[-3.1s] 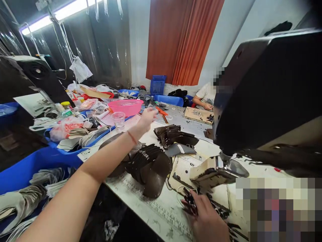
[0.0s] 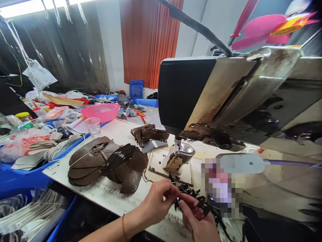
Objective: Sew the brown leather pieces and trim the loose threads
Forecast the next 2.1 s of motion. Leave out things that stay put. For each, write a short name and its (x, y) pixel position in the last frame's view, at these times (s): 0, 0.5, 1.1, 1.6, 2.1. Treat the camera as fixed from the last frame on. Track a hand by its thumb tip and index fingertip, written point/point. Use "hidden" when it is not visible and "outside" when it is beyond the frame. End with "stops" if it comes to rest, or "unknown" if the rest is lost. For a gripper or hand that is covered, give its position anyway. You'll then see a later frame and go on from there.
red thread snips: (198, 210) (199, 213) (203, 215) (209, 210) (204, 210)
brown leather piece: (134, 172) (134, 172) (139, 174) (161, 215) (163, 215)
small black loop with metal ring: (178, 202) (179, 203) (180, 206) (187, 203) (183, 205)
left hand: (176, 195)/(180, 198) (176, 206)/(178, 203) (136, 160)/(138, 158) (173, 192)/(170, 196) (178, 205)/(173, 202)
right hand: (180, 200)/(178, 196) (180, 204)/(180, 208) (182, 205)/(182, 208) (189, 201)/(188, 203) (183, 203)/(185, 206)

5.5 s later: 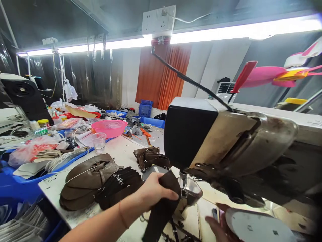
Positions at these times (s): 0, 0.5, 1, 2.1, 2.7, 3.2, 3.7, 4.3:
brown leather piece: (162, 205) outside outside (148, 222) (149, 231) (147, 229) (144, 226) (150, 227)
small black loop with metal ring: hidden hidden hidden (162, 238) outside (165, 238) outside outside
left hand: (177, 198)/(175, 191) outside outside outside/(156, 228) outside/(156, 235) (160, 229)/(159, 226) outside/(160, 223) outside/(164, 226)

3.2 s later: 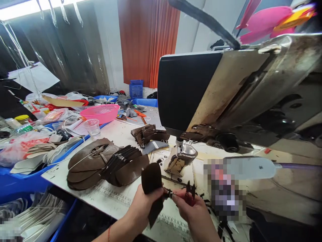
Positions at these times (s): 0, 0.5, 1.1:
red thread snips: (190, 195) (199, 200) (193, 201)
small black loop with metal ring: (169, 193) (175, 195) (172, 197)
left hand: (164, 188)/(162, 186) (168, 199)/(163, 184) (170, 200)/(167, 185)
right hand: (174, 194)/(175, 197) (179, 192)/(182, 199) (175, 198)/(176, 199)

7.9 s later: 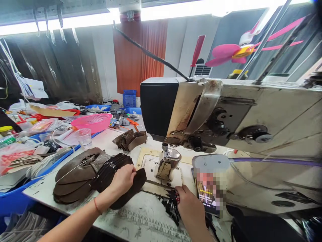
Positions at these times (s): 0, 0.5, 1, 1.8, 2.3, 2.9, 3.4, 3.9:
red thread snips: (177, 198) (179, 207) (181, 222) (185, 209) (184, 209) (189, 207) (192, 203) (185, 198)
brown leather piece: (135, 183) (136, 186) (136, 186) (136, 186) (136, 186) (140, 198) (150, 219) (151, 219)
small black loop with metal ring: hidden (169, 191) (169, 194) (169, 202) (164, 202) (173, 200) (173, 199) (168, 201)
left hand: (133, 172)/(134, 174) (167, 187)/(169, 193) (171, 193)/(173, 194) (165, 201)/(170, 208) (161, 200)/(164, 204) (135, 183)/(126, 166) (161, 200)/(160, 198) (162, 203)/(161, 202)
right hand: (185, 197)/(174, 190) (178, 195)/(179, 193) (176, 206)/(170, 198) (167, 203)/(168, 197) (166, 202)/(166, 203) (173, 199)/(173, 201) (174, 198)/(176, 198) (168, 198)/(172, 199)

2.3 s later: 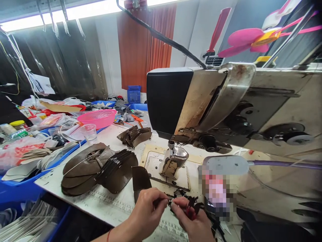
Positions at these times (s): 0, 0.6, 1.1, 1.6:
red thread snips: (191, 210) (196, 209) (200, 205) (193, 199)
brown leather piece: (141, 182) (144, 195) (155, 218) (156, 218)
small black loop with metal ring: (170, 202) (179, 200) (179, 199) (173, 201)
left hand: (166, 200)/(170, 204) (139, 180)/(130, 163) (166, 200)/(165, 198) (168, 203)/(167, 202)
right hand: (172, 202)/(172, 203) (179, 200)/(179, 201) (180, 198)/(182, 198) (174, 198)/(178, 199)

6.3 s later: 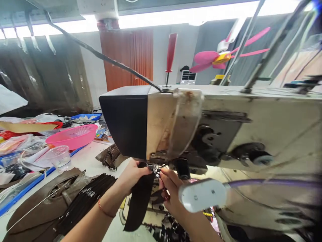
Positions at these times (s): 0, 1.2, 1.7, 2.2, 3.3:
brown leather piece: (140, 198) outside outside outside outside
left hand: (155, 170)/(156, 167) outside outside outside/(129, 234) outside/(144, 237)

